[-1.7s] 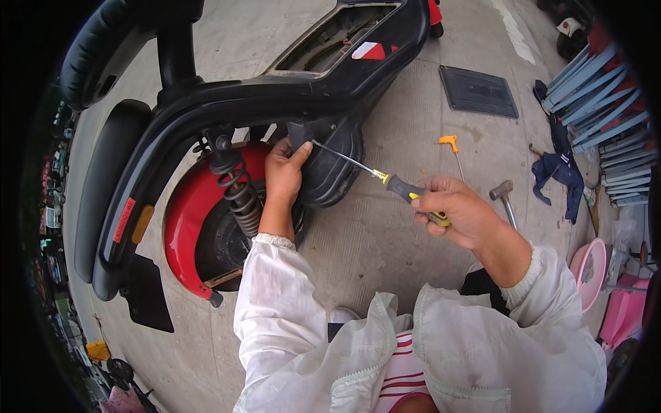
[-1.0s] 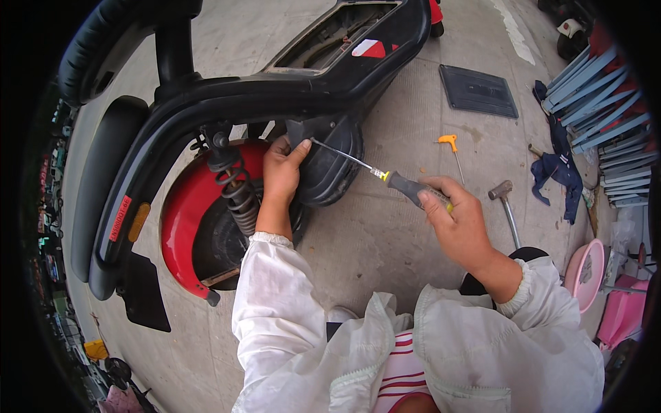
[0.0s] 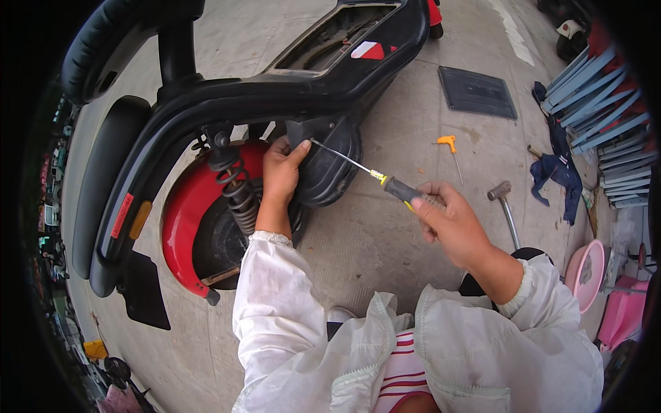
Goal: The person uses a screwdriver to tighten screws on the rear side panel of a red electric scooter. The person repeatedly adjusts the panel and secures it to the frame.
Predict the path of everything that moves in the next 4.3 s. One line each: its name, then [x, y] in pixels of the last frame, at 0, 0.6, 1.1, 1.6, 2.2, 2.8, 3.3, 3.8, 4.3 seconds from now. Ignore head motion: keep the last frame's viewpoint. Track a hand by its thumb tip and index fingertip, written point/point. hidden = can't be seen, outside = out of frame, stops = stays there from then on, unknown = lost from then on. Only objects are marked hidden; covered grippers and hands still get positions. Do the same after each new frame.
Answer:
black plastic scooter side panel: [326, 159] [327, 160] [328, 159] [326, 159] [329, 158] [333, 148] [331, 145] [330, 153] [322, 157]
left hand: [307, 142]/[307, 136] [307, 142]/[306, 137] [308, 141]/[307, 135] [308, 142]/[305, 134] [311, 143]/[293, 142] [318, 145]/[305, 157] [320, 146]/[309, 154] [310, 144]/[303, 150] [289, 141]/[297, 160]
right hand: [424, 189]/[417, 198] [412, 197]/[412, 205] [411, 202]/[412, 205] [402, 207]/[408, 204] [406, 205]/[409, 198] [414, 191]/[411, 186] [414, 184]/[414, 179] [402, 214]/[400, 184] [400, 211]/[400, 179]

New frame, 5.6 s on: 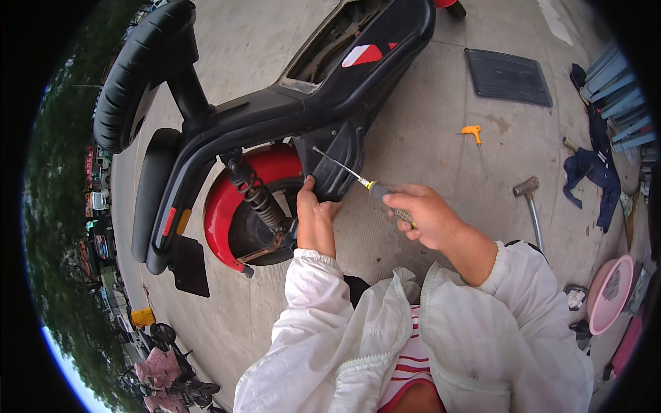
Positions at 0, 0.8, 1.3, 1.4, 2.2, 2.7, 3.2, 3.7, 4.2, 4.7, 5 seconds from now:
black plastic scooter side panel: [332, 159] [335, 156] [333, 156] [333, 156] [336, 154] [325, 155] [323, 152] [322, 152] [319, 149] stops
right hand: [389, 205]/[384, 202] [395, 195]/[402, 201] [385, 205]/[398, 182] [397, 194]/[400, 181] [398, 202]/[410, 187] [395, 212]/[411, 195] [388, 219]/[402, 199] [388, 224]/[402, 208] [381, 222]/[404, 201] [383, 224]/[401, 199] [382, 224]/[396, 201]

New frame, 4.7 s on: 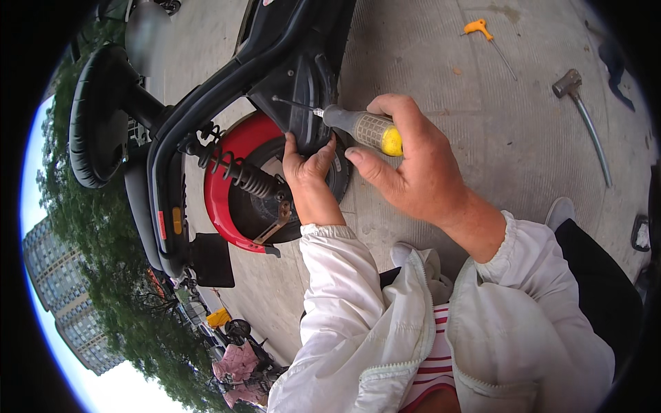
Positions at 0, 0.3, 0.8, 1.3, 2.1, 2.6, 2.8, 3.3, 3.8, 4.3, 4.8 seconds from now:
gray and yellow screwdriver: [330, 116] [334, 119] [333, 115] [341, 111] [379, 72] [305, 149] [315, 125] [321, 112] [448, 118] [403, 181] [403, 181]
black plastic scooter side panel: [299, 99] [299, 100] [299, 100] [300, 102] [301, 103] [303, 102] [304, 99] [304, 98] [312, 101] [302, 107] [307, 103]
left hand: [290, 131]/[304, 121] [290, 133]/[304, 123] [291, 130]/[304, 120] [289, 134]/[301, 124] [289, 134]/[302, 123] [294, 133]/[308, 122] [290, 133]/[303, 120] [291, 131]/[302, 121] [295, 131]/[302, 124] [301, 122]/[310, 115] [310, 117]/[317, 111]
right hand: [361, 158]/[373, 115] [363, 159]/[372, 122] [362, 141]/[382, 106] [377, 137]/[387, 110] [446, 80]/[431, 77] [353, 141]/[340, 123] [348, 128]/[351, 117] [350, 115]/[356, 106] [473, 121]/[463, 116] [286, 94]/[282, 79] [292, 89]/[290, 79]

